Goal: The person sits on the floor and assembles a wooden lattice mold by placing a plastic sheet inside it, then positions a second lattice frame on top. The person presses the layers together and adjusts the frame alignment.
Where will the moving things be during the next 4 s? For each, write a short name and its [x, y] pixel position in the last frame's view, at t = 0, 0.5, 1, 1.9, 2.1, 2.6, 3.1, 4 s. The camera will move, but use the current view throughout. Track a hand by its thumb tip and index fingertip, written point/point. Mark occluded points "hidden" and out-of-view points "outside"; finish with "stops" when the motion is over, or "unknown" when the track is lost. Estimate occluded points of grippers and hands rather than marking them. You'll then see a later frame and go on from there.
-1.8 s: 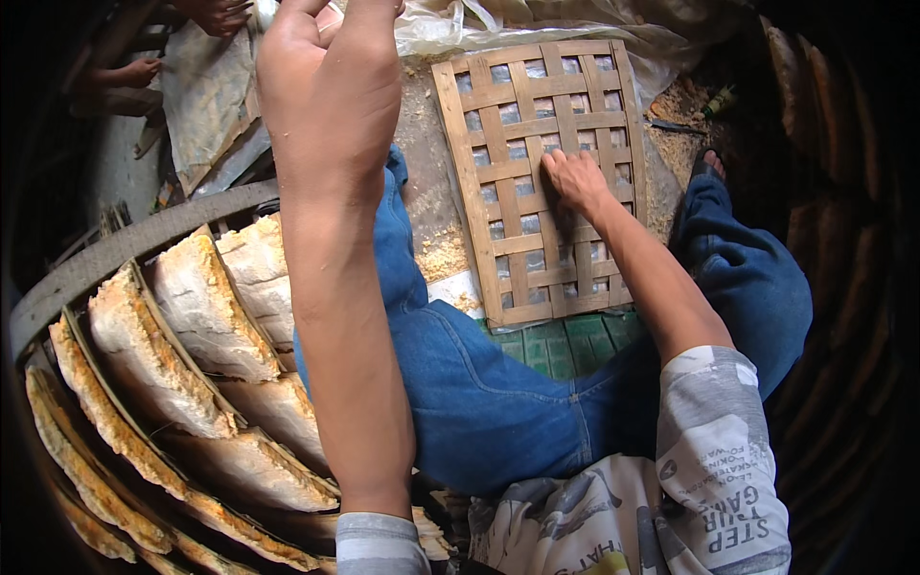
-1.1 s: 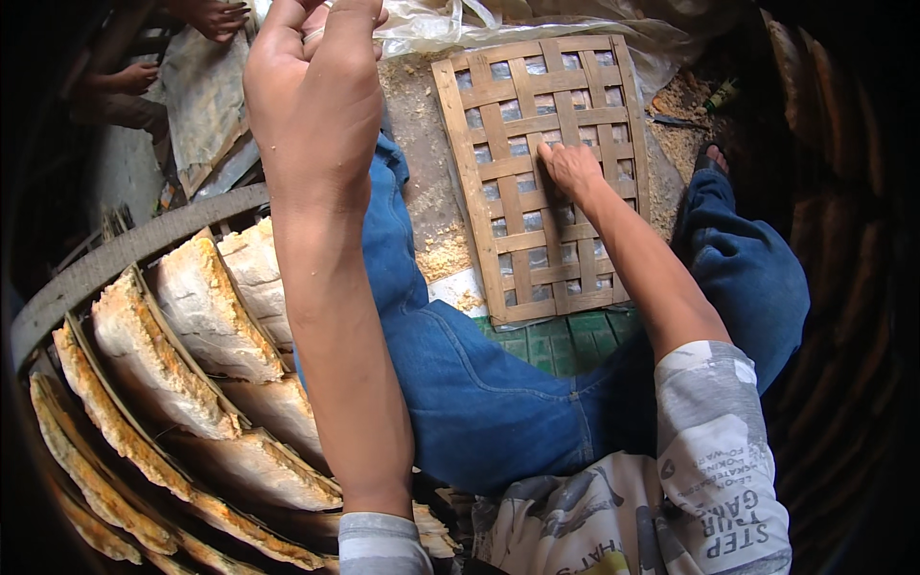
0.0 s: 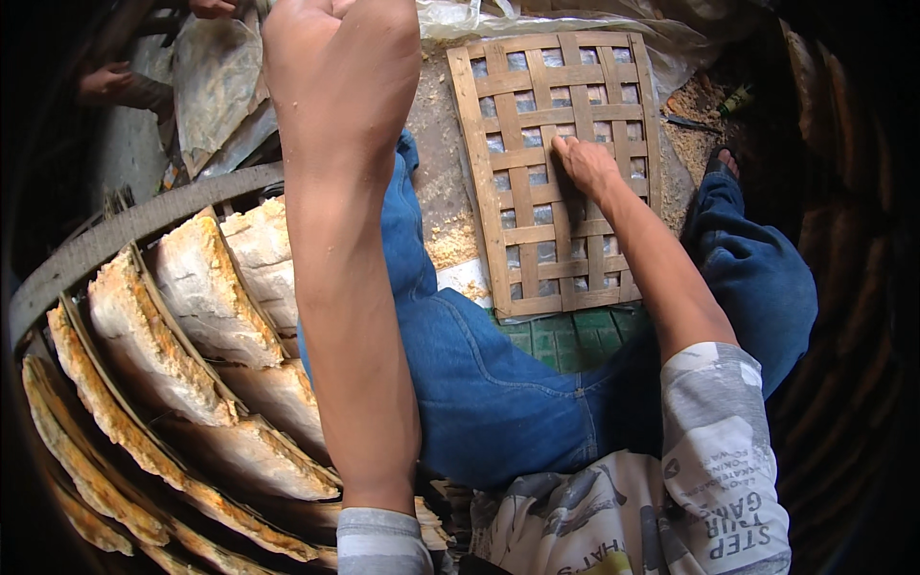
left hand: outside outside outside outside outside outside outside [658, 185]/[684, 156]
right hand: [566, 151]/[566, 147] [578, 201]/[578, 177] [571, 195]/[570, 183] [569, 183]/[569, 178] [571, 185]/[571, 179] [577, 180]/[576, 173] [574, 175]/[573, 171] [567, 361]/[569, 272]

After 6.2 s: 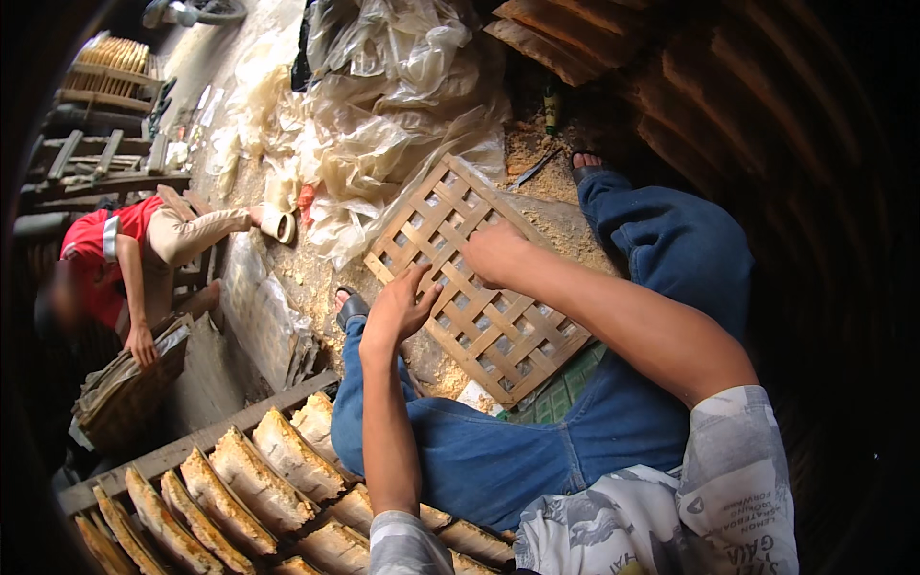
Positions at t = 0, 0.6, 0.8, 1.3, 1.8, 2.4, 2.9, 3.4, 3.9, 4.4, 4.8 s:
translucent plastic sheet: hidden hidden hidden [424, 54] [287, 65] [360, 187] [404, 219] [381, 218] [323, 198] [321, 213] [322, 234]
left hand: [439, 287]/[426, 265] [433, 280]/[421, 258] [434, 279]/[422, 258] [419, 273]/[407, 253] [374, 244]/[310, 214] [332, 258]/[323, 254] [339, 250]/[331, 243] [291, 260]/[284, 254] [239, 279]/[239, 270] [225, 296]/[236, 286] [225, 301]/[238, 287]
right hand: [493, 276]/[488, 264] [530, 240]/[528, 233] [509, 205]/[510, 193] [424, 65]/[443, 55] [316, 30]/[315, 21] [417, 216]/[399, 170] [468, 173]/[449, 141] [470, 135]/[461, 125] [443, 63]/[409, 52] [419, 48]/[409, 48] [393, 134]/[395, 123]

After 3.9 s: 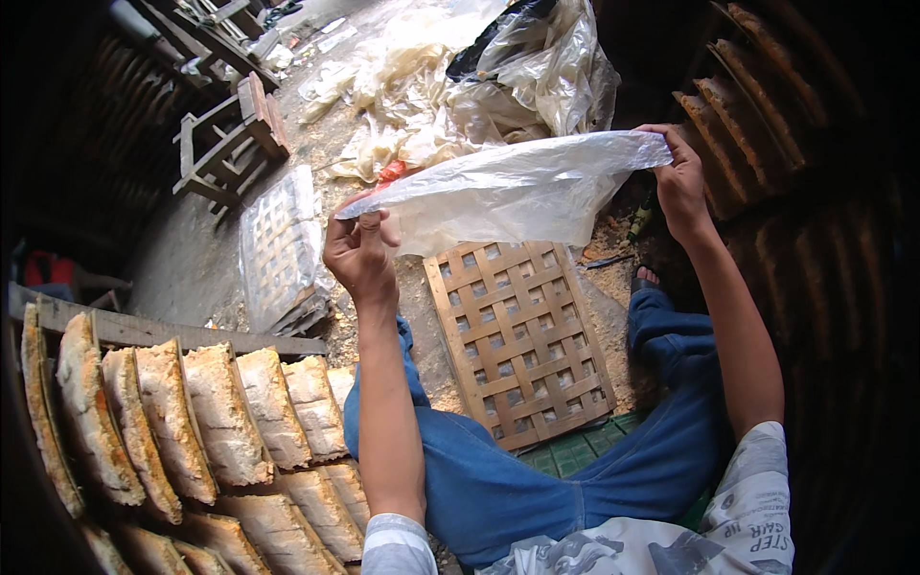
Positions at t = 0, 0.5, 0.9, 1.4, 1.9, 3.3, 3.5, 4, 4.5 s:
translucent plastic sheet: [503, 190] [505, 202] [482, 218] [474, 216] [512, 172] [500, 230] [496, 219] [489, 225] [512, 203]
left hand: [370, 203]/[365, 195] [345, 209]/[361, 208] [328, 213]/[347, 210] [311, 220]/[331, 205] [388, 208]/[378, 187] [395, 202]/[409, 206] [385, 209]/[403, 215] [369, 207]/[391, 204] [438, 222]/[409, 195]
right hand: [648, 157]/[632, 132] [652, 139]/[641, 132] [600, 184]/[593, 175] [589, 191]/[592, 195] [630, 147]/[608, 148] [596, 173]/[593, 183] [602, 163]/[599, 174] [593, 179]/[587, 178] [609, 166]/[609, 143]

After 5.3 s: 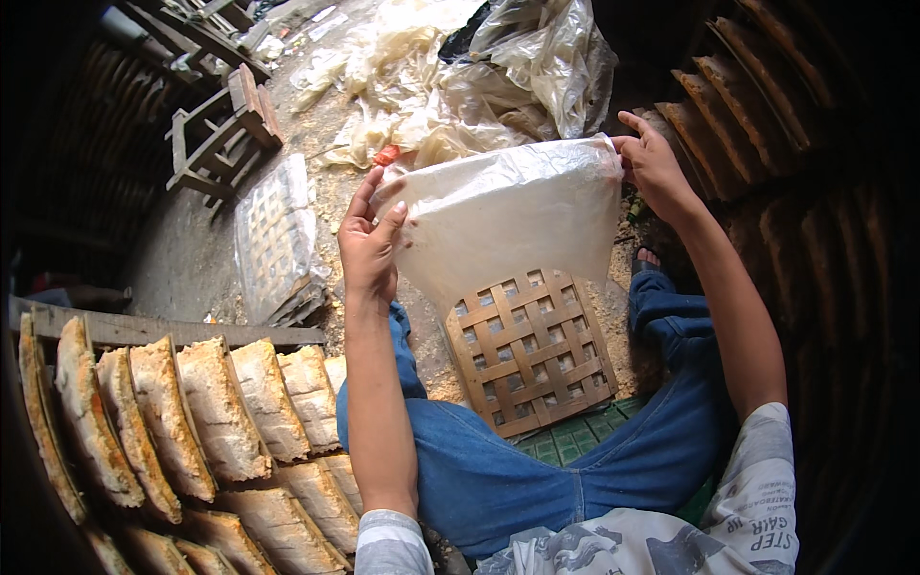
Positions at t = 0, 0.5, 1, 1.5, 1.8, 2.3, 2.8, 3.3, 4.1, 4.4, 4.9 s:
translucent plastic sheet: [503, 213] [490, 208] [481, 214] [492, 212] [499, 208] [514, 203] [520, 214] [501, 214] [529, 291] [535, 306] [520, 216]
left hand: [405, 205]/[381, 172] [398, 205]/[373, 169] [416, 203]/[394, 164] [419, 206]/[395, 164] [412, 202]/[387, 163] [392, 198]/[376, 181] [380, 200]/[363, 194] [389, 199]/[326, 178] [459, 326]/[444, 261] [471, 328]/[468, 264] [391, 194]/[348, 172]
right hand: [610, 147]/[616, 120] [612, 153]/[608, 139] [581, 211]/[586, 219] [613, 171]/[614, 174] [614, 156]/[612, 167] [600, 143]/[592, 143] [581, 134]/[574, 129] [581, 133]/[576, 117] [590, 270]/[593, 268] [595, 288]/[592, 278] [577, 136]/[564, 127]

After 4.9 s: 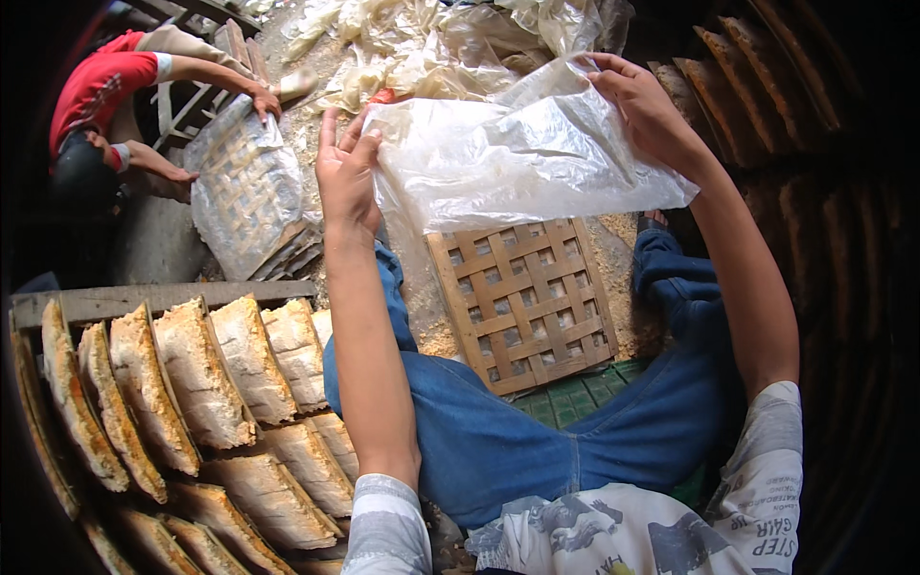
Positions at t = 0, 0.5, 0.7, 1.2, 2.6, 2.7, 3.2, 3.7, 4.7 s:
translucent plastic sheet: [525, 158] [512, 174] [518, 206] [529, 241] [521, 279] [519, 278] [519, 269] stops
left hand: [379, 132]/[335, 112] [366, 143]/[325, 106] [401, 186]/[392, 135] [485, 293]/[516, 259] [469, 335]/[476, 309] [471, 324]/[473, 303] [453, 176]/[441, 149] [446, 191]/[432, 173] [447, 194]/[432, 181]
right hand: [591, 77]/[576, 67] [587, 88]/[574, 79] [594, 144]/[581, 137] [604, 241]/[604, 245] [604, 297]/[612, 297] [603, 287]/[609, 283] [575, 213]/[573, 201] [563, 198]/[563, 193] [525, 209]/[525, 181]

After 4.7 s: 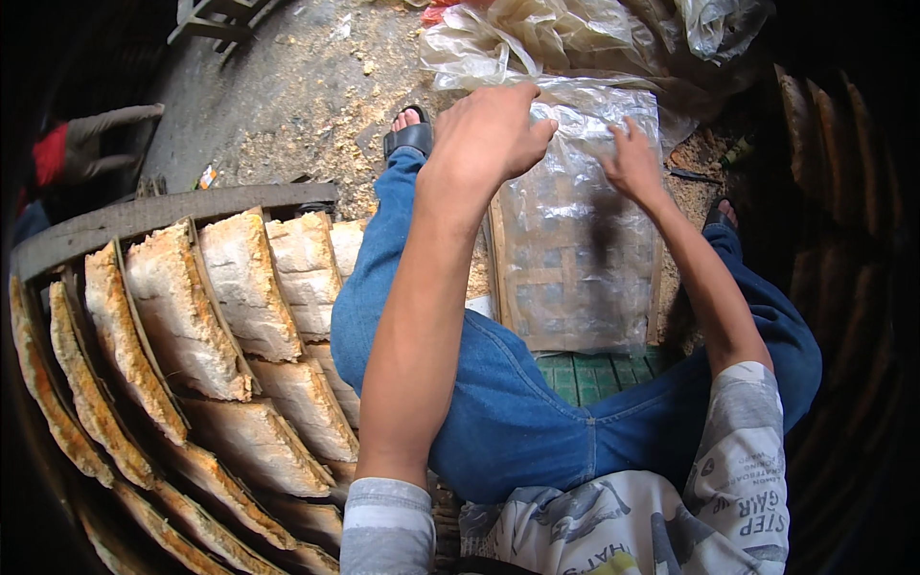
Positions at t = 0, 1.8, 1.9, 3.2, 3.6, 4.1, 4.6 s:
translucent plastic sheet: [579, 216] [582, 227] [590, 228] [583, 241] [583, 238] [584, 233] [601, 231]
left hand: [549, 123]/[528, 99] [565, 93]/[552, 94] [571, 94]/[558, 95] [601, 132]/[584, 129] [595, 131]/[578, 131] [574, 117]/[565, 112] [587, 123]/[573, 118]
right hand: [607, 157]/[614, 127] [616, 140]/[633, 125] [634, 139]/[654, 124] [650, 143]/[658, 128] [648, 156]/[661, 142] [591, 162]/[604, 127] [515, 181]/[517, 144]

